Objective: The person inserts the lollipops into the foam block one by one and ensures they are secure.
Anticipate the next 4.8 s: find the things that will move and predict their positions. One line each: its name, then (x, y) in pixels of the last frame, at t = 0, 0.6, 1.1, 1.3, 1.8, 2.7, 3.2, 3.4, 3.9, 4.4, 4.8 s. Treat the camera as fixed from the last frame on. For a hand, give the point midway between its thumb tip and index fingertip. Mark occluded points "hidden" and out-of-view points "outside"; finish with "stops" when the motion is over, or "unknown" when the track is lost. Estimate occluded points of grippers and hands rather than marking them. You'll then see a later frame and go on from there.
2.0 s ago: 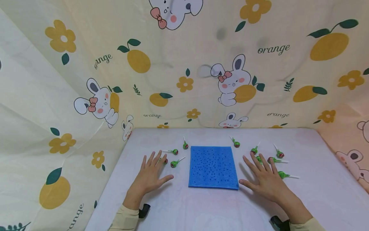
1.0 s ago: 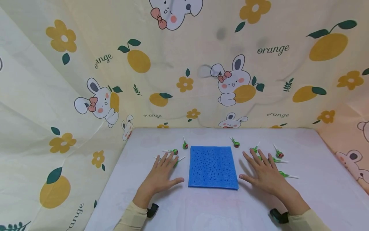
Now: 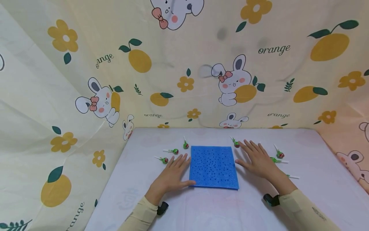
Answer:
green-wrapped lollipop: (236, 144) (236, 144) (236, 144) (236, 144) (236, 143) (237, 144) (236, 142) (236, 141) (234, 141) (230, 140) (224, 142)
right hand: (240, 152) (239, 146) (239, 145) (239, 145) (239, 145) (240, 146) (240, 143) (239, 142) (237, 142) (232, 140) (227, 142)

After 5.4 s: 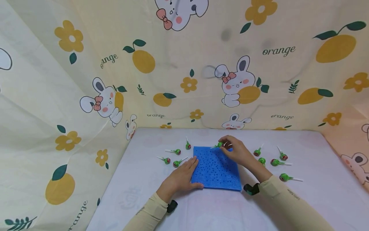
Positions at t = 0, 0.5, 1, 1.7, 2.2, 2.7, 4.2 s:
green-wrapped lollipop: (220, 145) (217, 146) (214, 146) (209, 146) (207, 147) stops
right hand: (223, 145) (221, 146) (218, 146) (213, 146) (211, 146) (209, 146) (207, 148)

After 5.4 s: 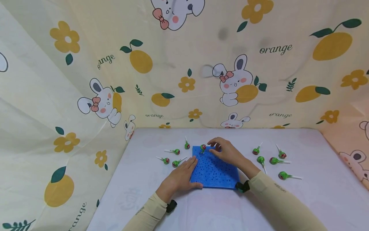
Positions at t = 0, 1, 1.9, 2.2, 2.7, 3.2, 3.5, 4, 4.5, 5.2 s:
green-wrapped lollipop: (256, 151) (256, 151) (256, 151) (256, 151) (256, 151) (257, 150) (257, 150) (256, 146) (252, 144) (244, 143)
right hand: (212, 147) (236, 148) (254, 146) (257, 148) (258, 150) (259, 152) (260, 152) (258, 149) (253, 147) (245, 144)

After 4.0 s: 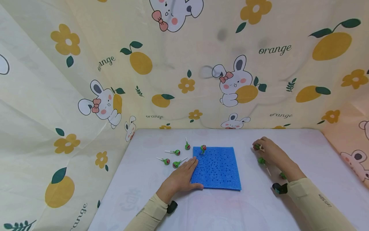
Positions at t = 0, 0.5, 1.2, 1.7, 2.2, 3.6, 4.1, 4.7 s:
green-wrapped lollipop: (257, 147) (253, 144) (244, 143) (237, 144) (231, 144) (218, 146) (216, 146) (214, 147)
right hand: (258, 149) (254, 147) (245, 145) (238, 146) (233, 145) (220, 146) (218, 147) (216, 147)

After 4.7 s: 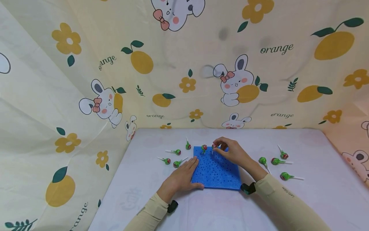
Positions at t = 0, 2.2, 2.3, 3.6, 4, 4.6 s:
right hand: (217, 147) (215, 149) (215, 149) (229, 149) (239, 149) (253, 150)

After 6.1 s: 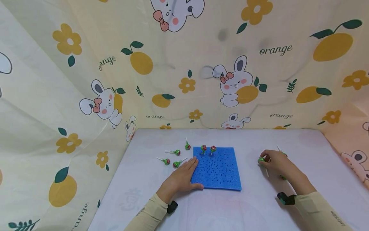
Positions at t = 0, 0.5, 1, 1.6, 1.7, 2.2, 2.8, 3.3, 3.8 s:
green-wrapped lollipop: (261, 160) (259, 160) (253, 156) (242, 150) (241, 149) (235, 148) (231, 147) (228, 148) (225, 147)
right hand: (264, 161) (261, 161) (254, 158) (244, 150) (242, 149) (237, 148) (233, 147) (230, 148) (227, 146)

